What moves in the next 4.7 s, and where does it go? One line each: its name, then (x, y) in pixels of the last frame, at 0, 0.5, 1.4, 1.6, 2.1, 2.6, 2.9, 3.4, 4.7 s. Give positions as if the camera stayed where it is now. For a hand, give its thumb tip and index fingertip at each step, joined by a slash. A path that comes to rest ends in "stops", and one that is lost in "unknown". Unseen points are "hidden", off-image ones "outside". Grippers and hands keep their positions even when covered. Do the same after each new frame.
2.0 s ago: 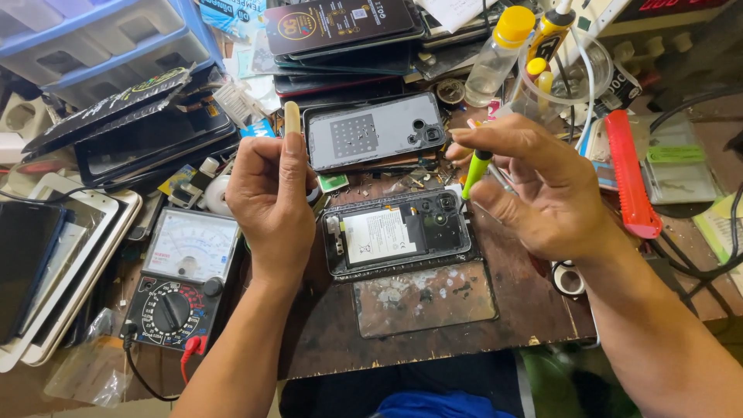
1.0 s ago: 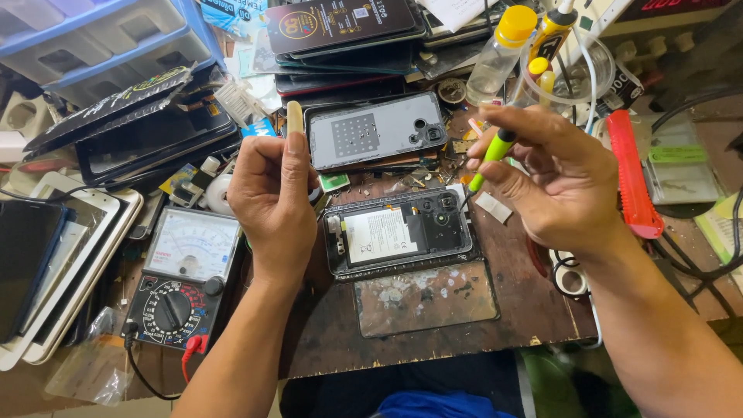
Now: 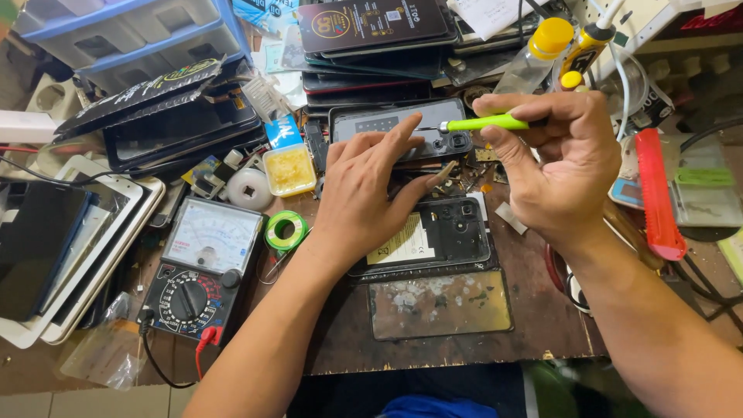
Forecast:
lime-green precision screwdriver: (482, 123) (507, 119) (525, 170) (525, 171) (521, 171) (506, 175) (512, 175) (511, 174) (508, 168)
left hand: (437, 179)/(419, 119) (427, 170)/(409, 126) (445, 233)/(421, 206) (449, 256)/(426, 217) (446, 256)/(424, 219) (446, 256)/(425, 219) (447, 256)/(426, 220) (448, 259)/(427, 220) (444, 253)/(422, 217)
right hand: (483, 127)/(524, 114) (506, 117)/(557, 108) (521, 158)/(564, 131) (519, 159)/(560, 131) (513, 164)/(544, 136) (496, 174)/(506, 143) (507, 179)/(509, 147) (523, 169)/(516, 146) (525, 161)/(516, 132)

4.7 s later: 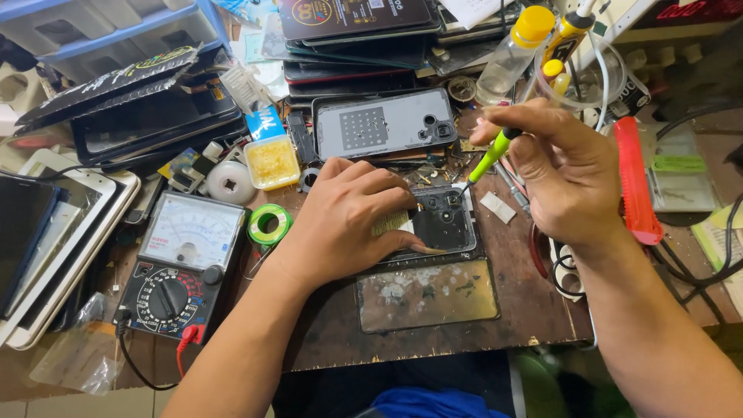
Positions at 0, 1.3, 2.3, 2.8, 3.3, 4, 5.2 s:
lime-green precision screwdriver: (490, 158) (492, 154) (491, 157) (486, 157) (489, 163) (489, 159) (513, 134)
left hand: (428, 245)/(406, 209) (428, 245)/(408, 209) (428, 245)/(407, 209) (428, 241)/(408, 207) (312, 125)/(330, 162) (306, 125)/(324, 163) (364, 147)/(356, 171)
right hand: (506, 150)/(497, 121) (504, 142)/(496, 112) (496, 151)/(495, 118) (493, 161)/(491, 117) (493, 158)/(496, 125) (495, 152)/(493, 122) (537, 112)/(541, 80)

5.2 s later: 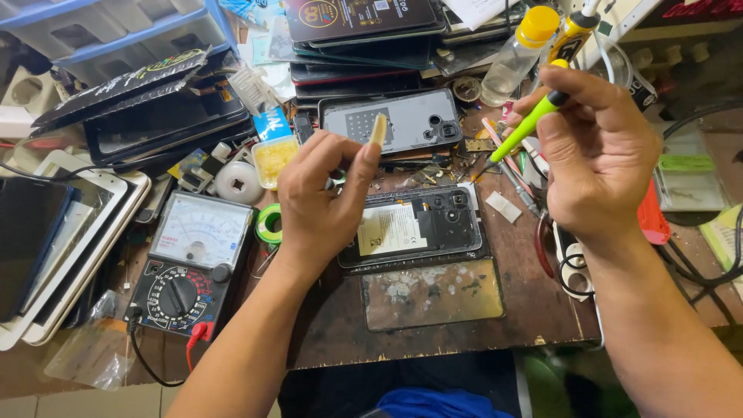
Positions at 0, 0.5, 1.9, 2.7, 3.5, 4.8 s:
lime-green precision screwdriver: (519, 134) (497, 149) (496, 151) (543, 136) (477, 185) (470, 197)
left hand: (370, 147)/(363, 172) (373, 148)/(364, 172) (377, 151)/(366, 176) (373, 153)/(362, 176) (424, 255)/(398, 222) (421, 249)/(396, 221)
right hand: (543, 112)/(547, 79) (514, 133)/(509, 103) (515, 133)/(510, 103) (562, 115)/(553, 91) (475, 200)/(473, 186) (482, 211)/(480, 185)

